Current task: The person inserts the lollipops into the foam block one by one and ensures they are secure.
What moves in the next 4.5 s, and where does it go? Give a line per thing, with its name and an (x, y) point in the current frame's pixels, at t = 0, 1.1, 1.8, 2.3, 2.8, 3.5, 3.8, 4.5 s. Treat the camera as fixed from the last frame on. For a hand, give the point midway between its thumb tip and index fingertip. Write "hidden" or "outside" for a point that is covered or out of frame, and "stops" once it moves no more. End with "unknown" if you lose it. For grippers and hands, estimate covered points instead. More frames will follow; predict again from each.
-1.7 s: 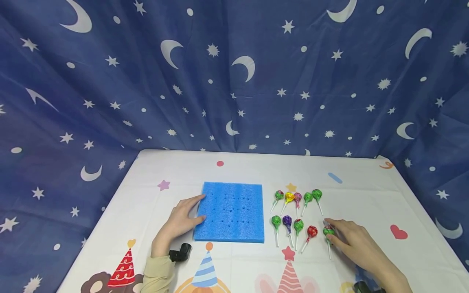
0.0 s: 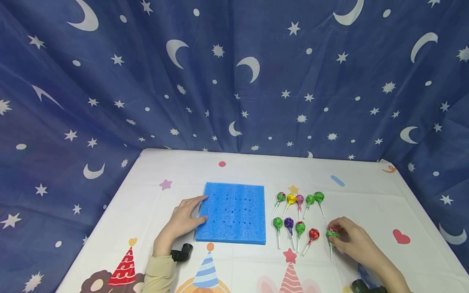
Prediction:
green and red wrapped lollipop: (332, 236) (324, 225) (310, 214) (295, 207) (275, 204) (248, 198) (241, 194) (229, 188)
right hand: (327, 234) (322, 223) (308, 214) (293, 207) (273, 203) (244, 198) (238, 194) (226, 187)

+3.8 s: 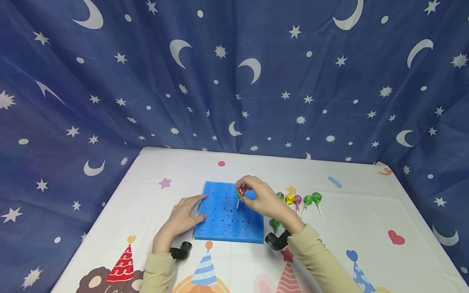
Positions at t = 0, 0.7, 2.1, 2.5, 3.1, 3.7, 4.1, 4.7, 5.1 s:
green and red wrapped lollipop: (240, 193) (229, 186) (217, 183) (213, 185) stops
right hand: (238, 193) (226, 186) (214, 182) (210, 185) (211, 186) (212, 184) (218, 185) (236, 191) (250, 195)

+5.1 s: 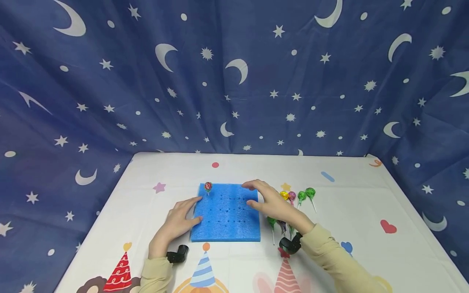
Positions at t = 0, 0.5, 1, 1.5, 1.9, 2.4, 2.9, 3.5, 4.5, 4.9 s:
red wrapped lollipop: (305, 231) (305, 231) (305, 231) (305, 231) (305, 231) (305, 231) (307, 230) (307, 230) (305, 219) (297, 215)
right hand: (244, 194) (263, 203) (285, 210) (301, 219) (303, 223) (304, 226) (304, 228) (304, 229) (302, 219) (295, 213)

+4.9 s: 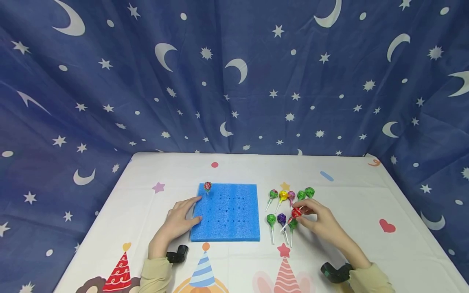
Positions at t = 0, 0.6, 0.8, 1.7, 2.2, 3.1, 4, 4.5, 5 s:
red wrapped lollipop: (296, 214) (277, 204) (270, 200) (241, 191) (233, 187) (225, 182) (221, 184) stops
right hand: (294, 213) (276, 203) (268, 199) (238, 190) (229, 187) (221, 183) (218, 184) stops

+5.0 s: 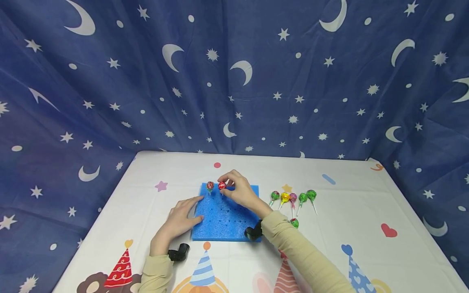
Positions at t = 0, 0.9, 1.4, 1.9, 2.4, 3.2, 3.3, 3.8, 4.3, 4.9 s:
green and red wrapped lollipop: hidden hidden hidden (294, 227) (294, 227) (295, 225) (295, 225) (295, 224) (297, 218) (279, 204)
right hand: (219, 187) (232, 187) (250, 195) (274, 208) (289, 219) (291, 223) (291, 223) (293, 223) (292, 217) (277, 202)

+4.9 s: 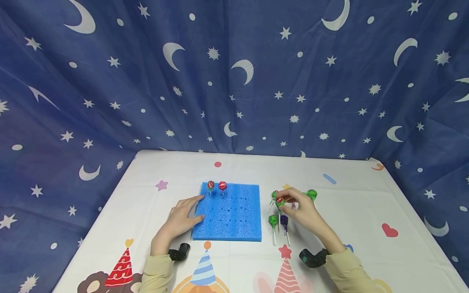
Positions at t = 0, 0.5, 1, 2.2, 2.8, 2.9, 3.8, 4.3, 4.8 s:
green and red wrapped lollipop: (280, 203) (263, 196) (250, 189) (238, 187) (237, 191) stops
right hand: (277, 202) (260, 195) (247, 188) (236, 187) (234, 191) (234, 191) (249, 195) (263, 203) (277, 213)

